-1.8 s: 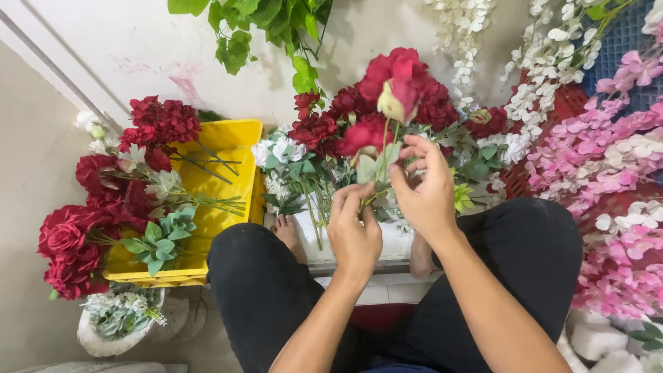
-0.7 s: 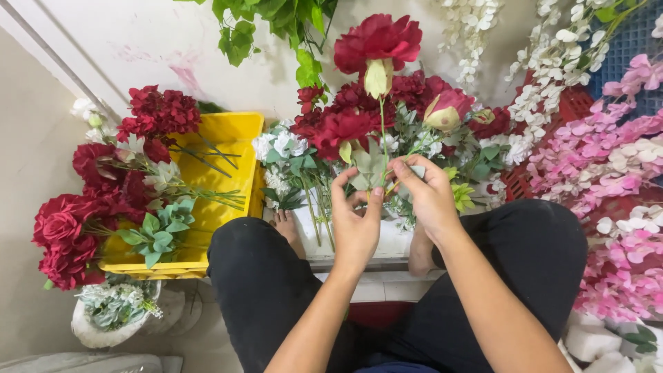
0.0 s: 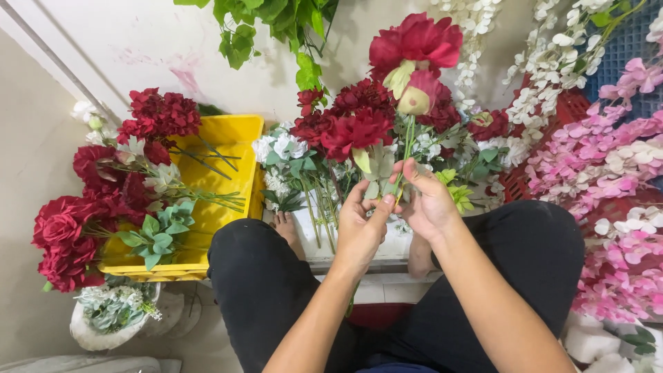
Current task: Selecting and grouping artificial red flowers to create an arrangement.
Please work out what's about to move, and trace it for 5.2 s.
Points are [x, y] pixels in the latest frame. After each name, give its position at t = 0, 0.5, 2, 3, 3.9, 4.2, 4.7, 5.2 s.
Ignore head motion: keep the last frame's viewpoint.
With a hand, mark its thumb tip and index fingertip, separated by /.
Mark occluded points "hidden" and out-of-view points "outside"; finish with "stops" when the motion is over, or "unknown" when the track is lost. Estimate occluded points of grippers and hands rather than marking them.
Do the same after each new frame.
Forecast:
red peony stem with cream buds: [392, 126] [386, 132] [377, 127] [398, 134] [368, 134] [312, 147] [242, 164] [198, 166]
left hand: [386, 197]/[371, 183] [367, 194]/[367, 184] [371, 194]/[363, 171] [380, 191]/[389, 181] [357, 192]/[359, 195] [331, 201]/[332, 201] [259, 212]/[258, 207] [224, 205]/[218, 202]
right hand: [410, 156]/[396, 165] [409, 156]/[393, 164] [381, 169]/[379, 167] [384, 174]/[378, 180] [362, 172]/[362, 185] [327, 181]/[329, 187] [273, 195]/[290, 179] [246, 229]/[236, 220]

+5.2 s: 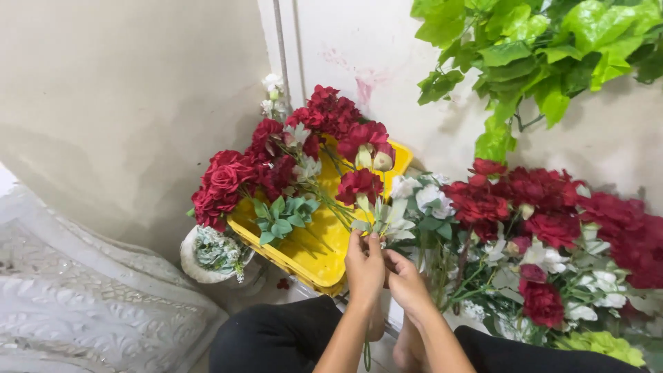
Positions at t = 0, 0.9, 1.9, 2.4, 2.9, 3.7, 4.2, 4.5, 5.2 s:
red peony stem with cream buds: [368, 186] [294, 139] [287, 155] stops
red peony stem with pink bloom: hidden hidden hidden hidden [552, 240] [552, 240] [552, 240] [556, 247] [574, 244]
left hand: [374, 238]/[367, 229] [330, 171]/[320, 172] [343, 201]/[320, 196] [397, 238]/[381, 223] [470, 288]/[451, 268] [548, 338]/[567, 322] [534, 315]/[524, 295] [518, 317]/[514, 302] [527, 316]/[537, 307]
right hand: [376, 269]/[370, 252] [328, 181]/[321, 175] [336, 204]/[346, 186] [387, 235]/[405, 214] [448, 279]/[474, 259] outside [516, 319]/[517, 323] [524, 319]/[533, 317] [542, 310]/[544, 303]

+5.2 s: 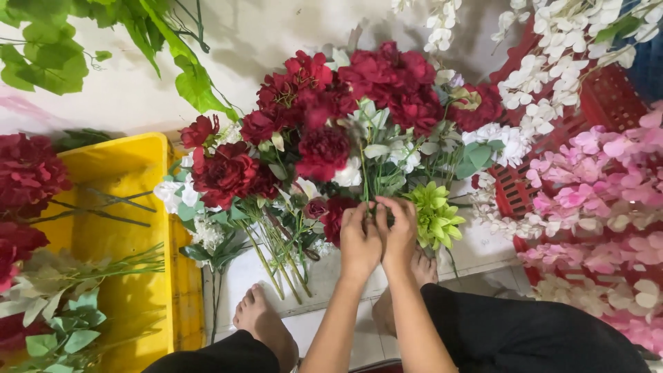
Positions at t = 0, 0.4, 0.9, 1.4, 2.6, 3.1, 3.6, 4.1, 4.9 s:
red peony stem with pink bloom: [354, 133] [360, 125] [339, 124] [296, 133] [419, 253] [396, 306] [367, 203] [333, 255] [358, 258]
left hand: [371, 223]/[374, 206] [365, 228]/[369, 206] [340, 244]/[350, 225] [314, 285]/[318, 254] [384, 362]/[400, 353] outside [368, 306]/[374, 300] [344, 371]/[347, 362] [372, 366]/[336, 308]
right hand: [378, 206]/[376, 199] [369, 212]/[365, 203] [343, 224]/[335, 211] [320, 254]/[307, 236] [380, 363]/[384, 307] outside/[355, 349] [365, 260]/[366, 246] [327, 340]/[322, 298] [358, 301]/[347, 296]

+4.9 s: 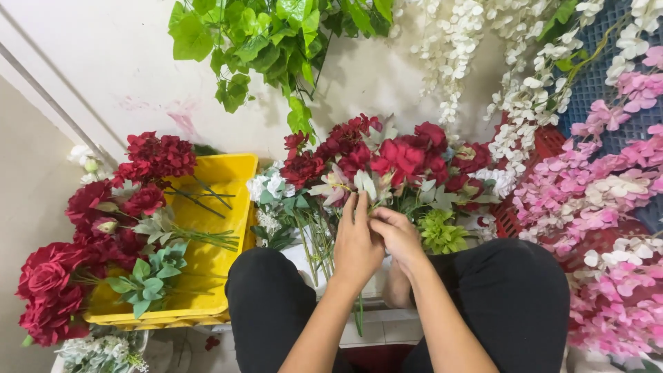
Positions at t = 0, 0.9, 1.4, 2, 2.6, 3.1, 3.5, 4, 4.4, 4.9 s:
red peony stem with pink bloom: [373, 181] [361, 177] [365, 172] [351, 190] [336, 193] [343, 189] [333, 191] [332, 191] [341, 188] [336, 189]
red peony stem with pale leaves: [375, 140] [373, 133] [385, 124] [374, 156] [388, 157] [382, 158] [386, 159] stops
left hand: [375, 232]/[362, 191] [344, 219]/[346, 193] [351, 222]/[349, 189] [348, 230]/[341, 202] [339, 231]/[339, 218] [347, 232]/[345, 224] [338, 227]/[338, 220] [337, 227]/[340, 223] [346, 225]/[344, 220] [343, 226]/[344, 219]
right hand: [368, 222]/[362, 218] [364, 191]/[384, 177] [370, 181]/[381, 178] [378, 200]/[376, 204] [389, 185]/[386, 189] [378, 196]/[375, 195] [386, 184]/[381, 189] [388, 187]/[380, 189] [387, 185]/[381, 193] [375, 191]/[369, 202]

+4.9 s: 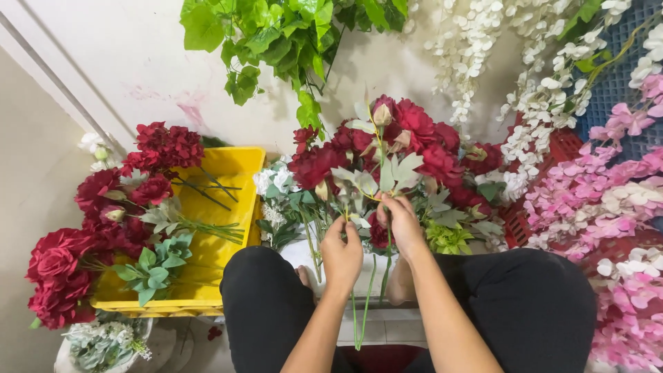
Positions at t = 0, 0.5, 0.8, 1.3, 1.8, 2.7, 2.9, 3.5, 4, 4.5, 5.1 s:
red peony stem with pink bloom: [344, 189] [348, 187] [346, 188] [345, 189] [354, 192] [340, 187] [352, 184] [365, 182] [368, 178] stops
red peony stem with pale leaves: [396, 164] [390, 168] [399, 168] [403, 169] [391, 161] [441, 173] [438, 218] stops
left hand: [350, 226]/[352, 219] [347, 239]/[353, 214] [343, 235]/[351, 215] [344, 236]/[352, 211] [351, 238]/[363, 221] [343, 231]/[335, 209] [349, 229]/[342, 201] [372, 215]/[357, 201] [355, 217]/[357, 208] [362, 218]/[359, 215] [369, 221]/[364, 200]
right hand: [384, 191]/[378, 203] [386, 196]/[381, 204] [396, 193]/[397, 195] [403, 200]/[404, 199] [390, 193]/[401, 187] [418, 198]/[447, 189] [390, 208]/[402, 200] [377, 201]/[373, 201] [378, 203]/[373, 201] [377, 200]/[373, 197] [370, 212]/[365, 208]

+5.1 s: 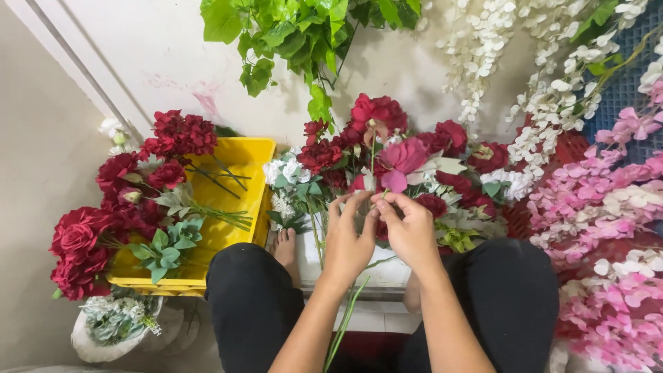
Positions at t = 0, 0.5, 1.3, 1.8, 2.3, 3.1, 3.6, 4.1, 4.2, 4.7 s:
red peony stem with pink bloom: [379, 168] [364, 171] [368, 179] [371, 181] [361, 180] [353, 179] [346, 178] stops
left hand: [375, 212]/[371, 192] [363, 221]/[364, 208] [369, 216]/[370, 212] [371, 217]/[372, 212] [366, 212]/[367, 204] [362, 212]/[364, 201] [362, 215]/[364, 201] [361, 208]/[361, 202] [362, 208]/[361, 205] [370, 207]/[360, 217]
right hand: [377, 204]/[371, 200] [375, 208]/[370, 200] [372, 201]/[378, 203] [370, 199]/[378, 203] [389, 189]/[373, 184] [369, 203]/[373, 197] [363, 195]/[369, 191] [378, 186]/[377, 199] [377, 187]/[375, 198] [380, 193]/[380, 196]

